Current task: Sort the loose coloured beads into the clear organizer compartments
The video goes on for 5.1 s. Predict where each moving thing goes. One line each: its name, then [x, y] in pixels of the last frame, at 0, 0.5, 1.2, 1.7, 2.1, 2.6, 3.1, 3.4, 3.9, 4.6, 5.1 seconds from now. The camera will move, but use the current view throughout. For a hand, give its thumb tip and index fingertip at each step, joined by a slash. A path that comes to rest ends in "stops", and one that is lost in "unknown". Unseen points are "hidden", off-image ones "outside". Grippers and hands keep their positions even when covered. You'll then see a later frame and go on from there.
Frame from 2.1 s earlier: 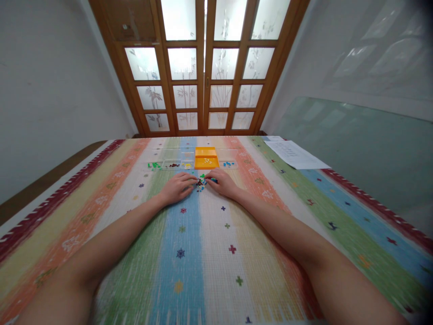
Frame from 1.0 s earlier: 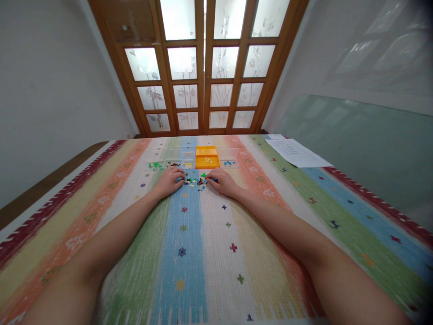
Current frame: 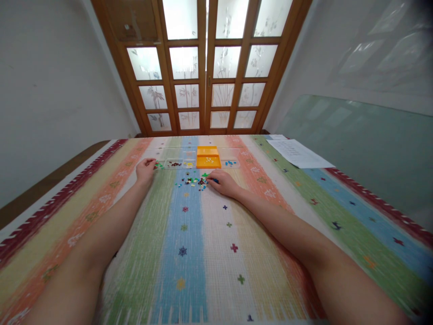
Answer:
dark brown bead: hidden hidden hidden hidden hidden [188, 183] [187, 182] [181, 171] [173, 162] hidden hidden
left hand: [157, 162]/[156, 160] [179, 177]/[180, 178] [183, 182]/[185, 182] [185, 181]/[189, 180] [187, 182]/[191, 181] [187, 185]/[192, 186] [187, 183]/[192, 184] [178, 173]/[184, 171] [171, 171]/[174, 161] [176, 186]/[178, 184] [178, 183]/[177, 182]
right hand: [208, 181]/[206, 182] [206, 184]/[203, 185] [199, 193]/[192, 188] [213, 171]/[210, 165] [212, 173]/[211, 167] stops

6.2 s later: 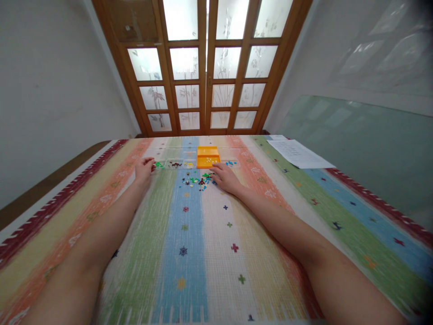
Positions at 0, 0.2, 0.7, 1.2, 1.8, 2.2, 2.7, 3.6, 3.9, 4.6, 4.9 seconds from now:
dark brown bead: hidden hidden hidden [184, 176] [183, 174] [177, 166] [173, 164] hidden hidden hidden hidden
green bead: hidden hidden hidden hidden hidden hidden hidden [178, 171] [166, 163] [155, 161] hidden
left hand: [156, 161]/[154, 159] [157, 162]/[156, 158] [183, 177]/[183, 177] [183, 177]/[183, 178] [183, 176]/[183, 176] [177, 168]/[176, 168] [172, 168]/[174, 163] [178, 172]/[178, 173] [167, 165]/[166, 164] [156, 162]/[156, 159] [165, 165]/[166, 162]

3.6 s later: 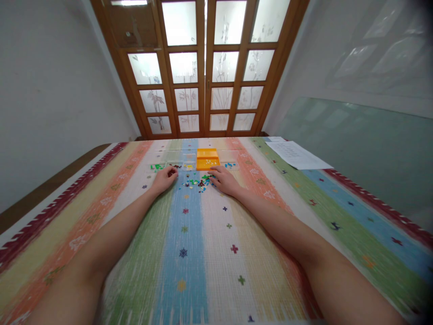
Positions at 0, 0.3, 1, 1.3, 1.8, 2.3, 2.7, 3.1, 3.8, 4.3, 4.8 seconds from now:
green bead: [178, 173] [166, 165] [155, 163] hidden hidden hidden hidden hidden hidden hidden hidden
dark brown bead: hidden hidden hidden hidden hidden [187, 179] [186, 177] [182, 170] [173, 165] hidden hidden
left hand: [177, 175]/[178, 175] [166, 167]/[166, 166] [156, 165]/[156, 162] [164, 167]/[166, 165] [183, 180]/[187, 177] [186, 181]/[192, 179] [185, 179]/[190, 177] [181, 175]/[186, 172] [173, 172]/[176, 164] [185, 181]/[190, 179] [188, 184]/[192, 185]
right hand: [211, 178]/[207, 174] [210, 178]/[207, 174] [210, 179]/[207, 174] [208, 182]/[204, 179] [206, 187]/[199, 187] [206, 187]/[198, 187] [205, 187]/[199, 187] [205, 188]/[199, 187] [206, 188]/[199, 187] [201, 192]/[194, 189] [200, 194]/[192, 190]

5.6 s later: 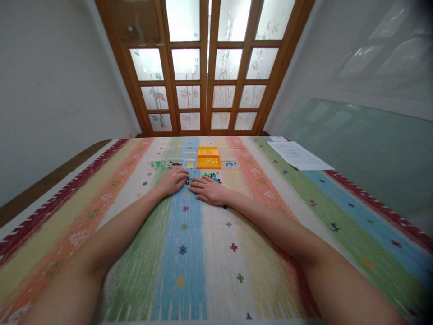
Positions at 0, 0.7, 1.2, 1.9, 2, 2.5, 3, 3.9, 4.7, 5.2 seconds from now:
dark brown bead: hidden hidden hidden hidden hidden [188, 179] [171, 164] hidden hidden hidden
left hand: [186, 179]/[191, 180] [186, 179]/[190, 180] [185, 179]/[190, 180] [187, 184]/[189, 185] [187, 184]/[189, 185] [187, 180]/[188, 181] [172, 164]/[173, 165] [180, 181]/[185, 181] [183, 181]/[185, 181] [184, 180]/[186, 180]
right hand: [196, 198]/[187, 189] [197, 194]/[189, 187] [195, 197]/[187, 188] [210, 171]/[207, 164] [212, 170]/[209, 166] [210, 172]/[207, 170] stops

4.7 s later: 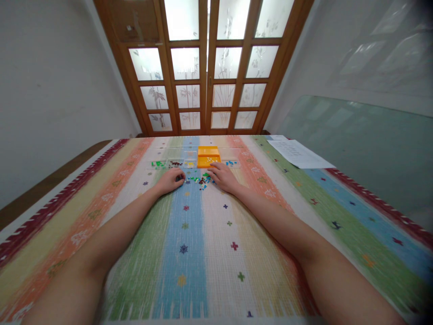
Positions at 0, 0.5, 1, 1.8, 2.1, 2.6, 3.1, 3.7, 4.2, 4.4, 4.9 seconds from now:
blue bead: hidden hidden [196, 182] [209, 165] [224, 162] hidden hidden hidden hidden hidden hidden
blue bead: hidden hidden hidden hidden hidden hidden [180, 187] [201, 167] [224, 159] hidden hidden
left hand: [183, 181]/[185, 181] [184, 180]/[186, 179] [185, 179]/[188, 180] [184, 178]/[187, 179] [184, 179]/[189, 180] [180, 175]/[184, 177] [176, 173]/[179, 175] [179, 176]/[182, 178] [182, 178]/[185, 179] [186, 181]/[187, 182] [186, 182]/[188, 183]
right hand: [209, 173]/[207, 171] [209, 174]/[206, 172] [201, 188]/[194, 186] [212, 171]/[206, 166] [225, 164]/[222, 163] [198, 185]/[192, 184] [185, 196]/[178, 191] [203, 172]/[198, 169] [224, 160]/[220, 162] [214, 165]/[211, 167] [199, 180]/[195, 180]

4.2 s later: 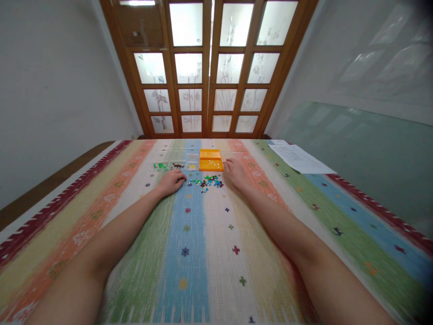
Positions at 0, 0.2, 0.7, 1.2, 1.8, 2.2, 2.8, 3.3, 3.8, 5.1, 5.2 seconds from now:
blue bead: hidden hidden hidden [191, 184] [203, 169] [213, 163] hidden hidden hidden hidden hidden
green bead: hidden hidden hidden hidden hidden hidden hidden [189, 180] [188, 179] [173, 168] [166, 166]
left hand: [184, 180]/[187, 182] [187, 183]/[189, 184] [188, 184]/[190, 185] [185, 181]/[185, 182] [186, 182]/[188, 183] [187, 181]/[190, 181] [189, 183]/[195, 180] [188, 182]/[189, 182] [187, 182]/[189, 182] [172, 170]/[173, 170] [165, 168]/[166, 167]
right hand: [225, 164]/[222, 165] [216, 168]/[213, 170] [201, 183]/[196, 182] [196, 191]/[188, 188] [205, 175]/[199, 169] [215, 169]/[211, 165] [207, 174]/[203, 172] stops

